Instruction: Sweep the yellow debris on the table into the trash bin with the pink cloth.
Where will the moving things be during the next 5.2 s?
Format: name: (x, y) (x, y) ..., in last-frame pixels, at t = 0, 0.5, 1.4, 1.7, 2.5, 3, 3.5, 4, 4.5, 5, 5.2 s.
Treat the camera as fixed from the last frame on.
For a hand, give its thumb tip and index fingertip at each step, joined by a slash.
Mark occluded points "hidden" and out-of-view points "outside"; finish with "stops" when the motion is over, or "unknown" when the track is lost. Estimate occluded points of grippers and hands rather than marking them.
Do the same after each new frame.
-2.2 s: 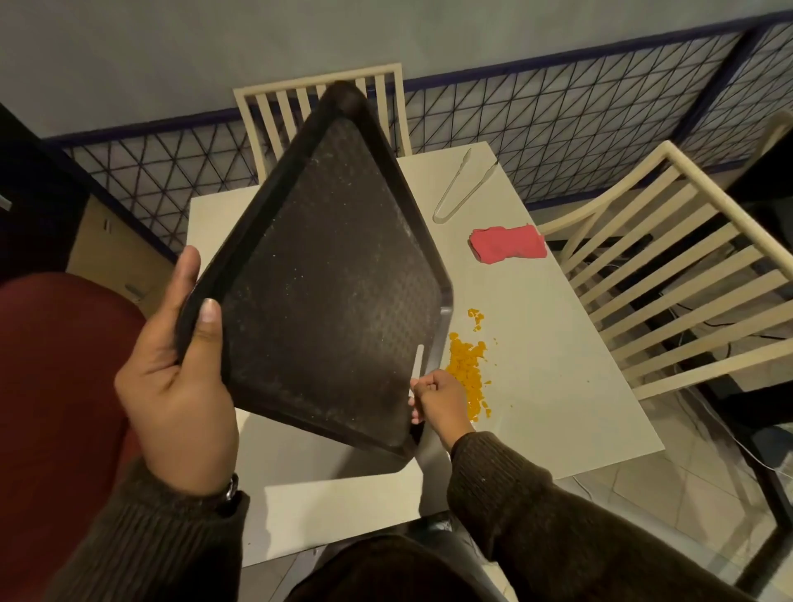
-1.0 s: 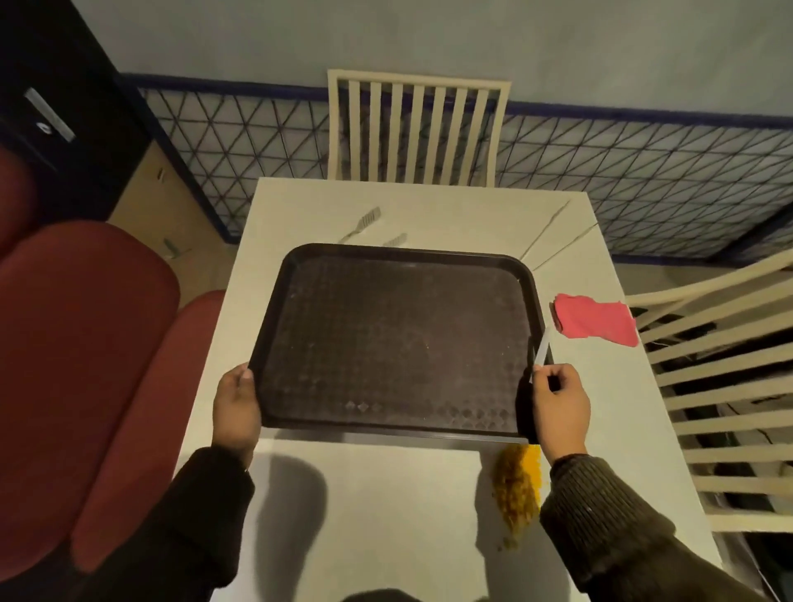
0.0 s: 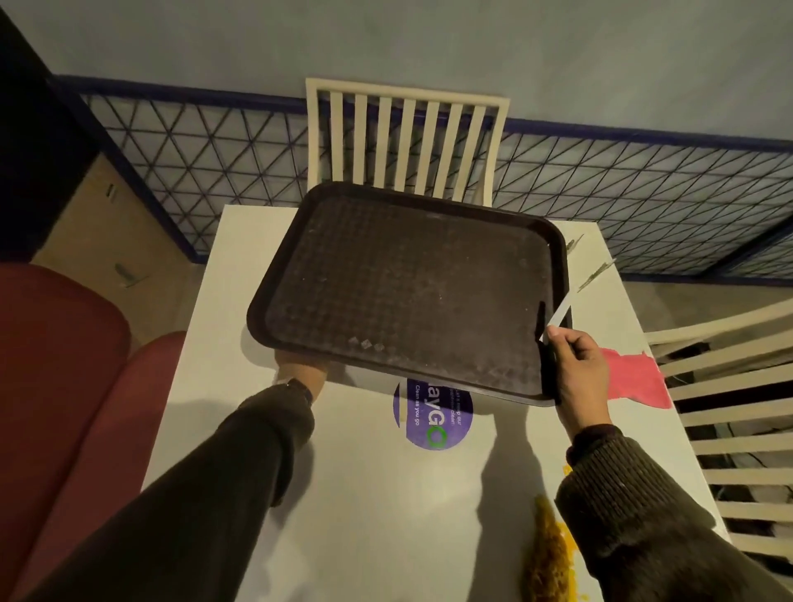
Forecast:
dark brown tray: (419, 289) (362, 289) (348, 285) stops
thin white scraper tool: (559, 314) (481, 288) (464, 299) (460, 292) (599, 443) (666, 511) (684, 531) stops
yellow debris: (549, 556) (549, 556) (549, 556) (549, 556) (549, 556) (549, 556) (549, 556) (549, 556) (541, 581) outside outside
pink cloth: (636, 377) (636, 377) (636, 377) (636, 377) (636, 377) (636, 377) (636, 377) (621, 379) (559, 499) outside outside
clear plastic tongs: (346, 394) (335, 440) (337, 465) (337, 465) (331, 468) stops
left hand: (320, 357)/(304, 362) (293, 490)/(308, 470) (298, 523)/(301, 502) (304, 519)/(300, 501) (387, 477)/(393, 471) (528, 539)/(536, 530) (620, 419)/(627, 405) (606, 395)/(627, 384) (540, 521)/(562, 499) outside outside
right hand: (551, 329)/(545, 333) (474, 301)/(467, 306) (460, 309)/(460, 318) (457, 303)/(457, 311) (607, 473)/(613, 490) (697, 549)/(700, 559) (721, 579)/outside outside outside outside outside

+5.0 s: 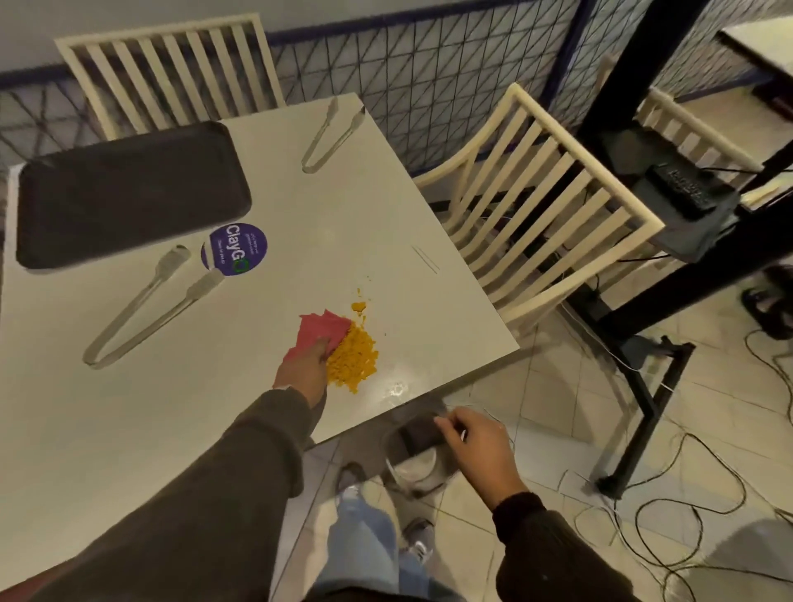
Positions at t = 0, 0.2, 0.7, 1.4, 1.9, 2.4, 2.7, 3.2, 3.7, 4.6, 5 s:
yellow debris: (353, 355) (359, 356) (353, 357) (354, 353) (378, 349) (385, 350) (382, 346) (382, 346) (384, 350) (389, 352) (408, 366)
pink cloth: (318, 335) (324, 352) (264, 342) (308, 391) (360, 383) (395, 403) (415, 423) (316, 303) (335, 314) (370, 309) (395, 331)
left hand: (319, 356)/(323, 335) (332, 361)/(339, 351) (263, 361)/(260, 335) (320, 400)/(321, 371) (370, 393)/(380, 369) (400, 414)/(407, 393) (403, 424)/(417, 413) (301, 303)/(315, 288) (335, 318)/(335, 304) (366, 315)/(373, 300) (395, 341)/(407, 333)
right hand: (439, 415)/(444, 436) (439, 408)/(443, 425) (439, 404)/(441, 422) (440, 417)/(443, 433) (463, 429)/(467, 448) (465, 435)/(468, 455) (471, 437)/(474, 456) (464, 416)/(462, 434) (475, 428)/(475, 444) (505, 456)/(510, 475) (497, 462)/(503, 482)

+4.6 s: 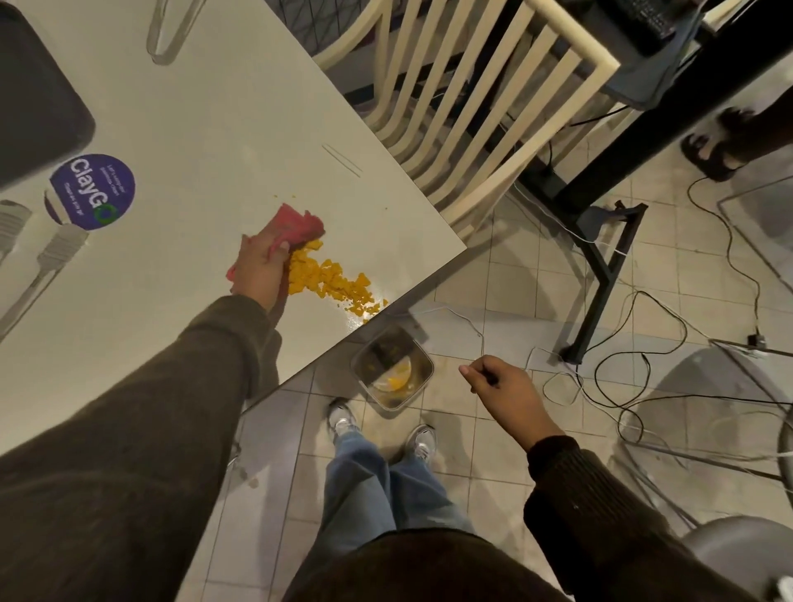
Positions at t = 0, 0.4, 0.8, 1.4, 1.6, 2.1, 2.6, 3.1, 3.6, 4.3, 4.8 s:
yellow debris: (330, 279) (356, 289) (392, 358) (391, 374) stops
pink cloth: (285, 236) (321, 257) (371, 313) (232, 254) (215, 259) (281, 187) (380, 203) (356, 287) (383, 324) (302, 275) (357, 255)
left hand: (281, 245)/(288, 224) (322, 269)/(338, 256) (371, 311)/(391, 302) (211, 266)/(228, 252) (206, 265)/(195, 244) (275, 186)/(278, 170) (378, 207)/(397, 200) (349, 290)/(366, 275) (360, 322)/(378, 315) (312, 303)/(309, 264) (360, 283)/(372, 250)
right hand: (462, 367)/(469, 384) (454, 374)/(463, 392) (457, 382)/(466, 396) (425, 345)/(430, 361) (429, 343)/(434, 359) (437, 346)/(443, 362) (453, 366)/(460, 383) (443, 378)/(451, 392) (449, 371)/(457, 385) (436, 361)/(443, 375) (449, 356)/(456, 370)

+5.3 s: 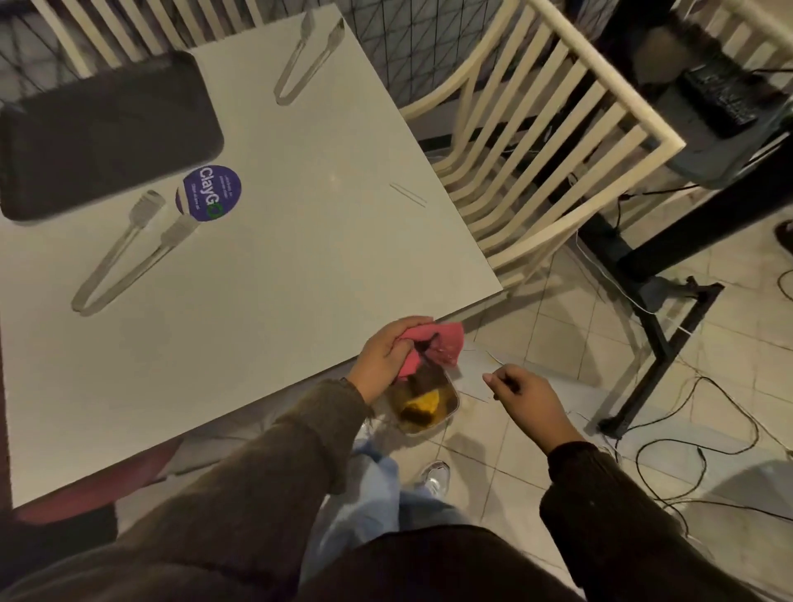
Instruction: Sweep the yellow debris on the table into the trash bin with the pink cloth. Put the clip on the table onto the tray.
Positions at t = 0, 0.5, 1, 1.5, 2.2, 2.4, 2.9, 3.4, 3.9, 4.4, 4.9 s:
pink cloth: (431, 343) (351, 203) (410, 194) (394, 194) stops
clear plastic tongs: (131, 254) (131, 254) (131, 254) (131, 254) (131, 254) (131, 254) (131, 254) (136, 262) (71, 211) (27, 131) (51, 148)
left hand: (408, 338)/(430, 320) (333, 208)/(344, 187) (396, 212)/(420, 205) (292, 265)/(309, 254) (63, 364)/(64, 348) (23, 349)/(26, 329) (17, 297)/(11, 277) (21, 290)/(40, 275) outside outside outside
right hand: (486, 376)/(491, 391) (453, 297)/(456, 311) (436, 287)/(435, 298) (376, 269)/(382, 281) (171, 301)/(187, 309) (134, 276)/(139, 285) (113, 255)/(115, 241) (161, 229)/(112, 223) (95, 236)/(102, 200) (3, 155)/(44, 124) (76, 167)/(95, 157)

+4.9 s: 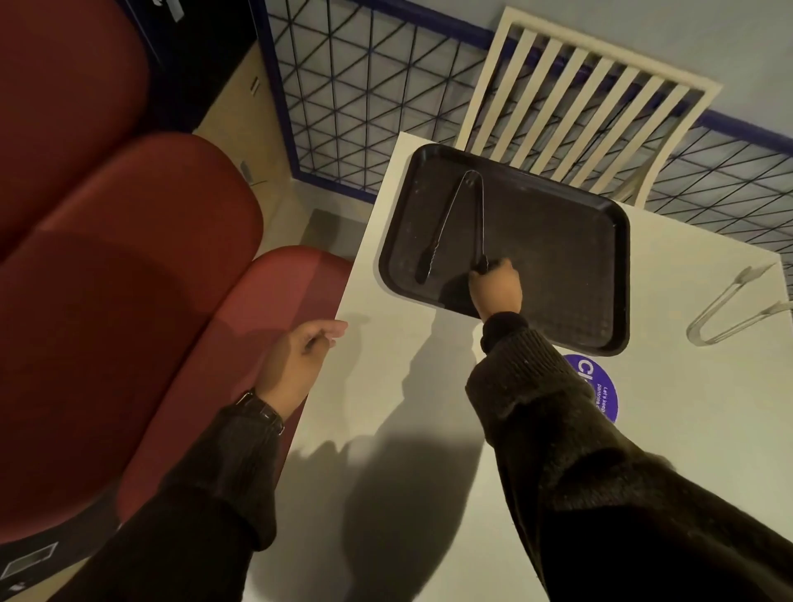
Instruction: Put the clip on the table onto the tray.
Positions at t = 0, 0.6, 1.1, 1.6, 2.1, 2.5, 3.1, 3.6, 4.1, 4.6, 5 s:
clear plastic tongs: (457, 228) (442, 216) stops
clear plastic tongs: (737, 308) (737, 308) (737, 308) (737, 308) (738, 309) (714, 341) (641, 407) (625, 410) (577, 276) (513, 250) (498, 232)
left hand: (323, 336)/(346, 329) (341, 338)/(363, 331) (418, 344)/(447, 339) (592, 386)/(596, 384) (604, 371)/(621, 373) (608, 381)/(586, 377) (561, 400)/(575, 398) (572, 421)/(574, 412) (462, 391)/(486, 383) (391, 372)/(419, 364) (382, 367)/(412, 359)
right hand: (476, 273)/(489, 267) (465, 269)/(464, 263) (538, 310)/(549, 299) (714, 393)/(713, 371) (737, 338)/(722, 297) (706, 364)/(687, 335) (630, 434)/(641, 371) (694, 475)/(687, 424) (586, 332)/(603, 309) (523, 283)/(544, 273) (522, 283)/(524, 272)

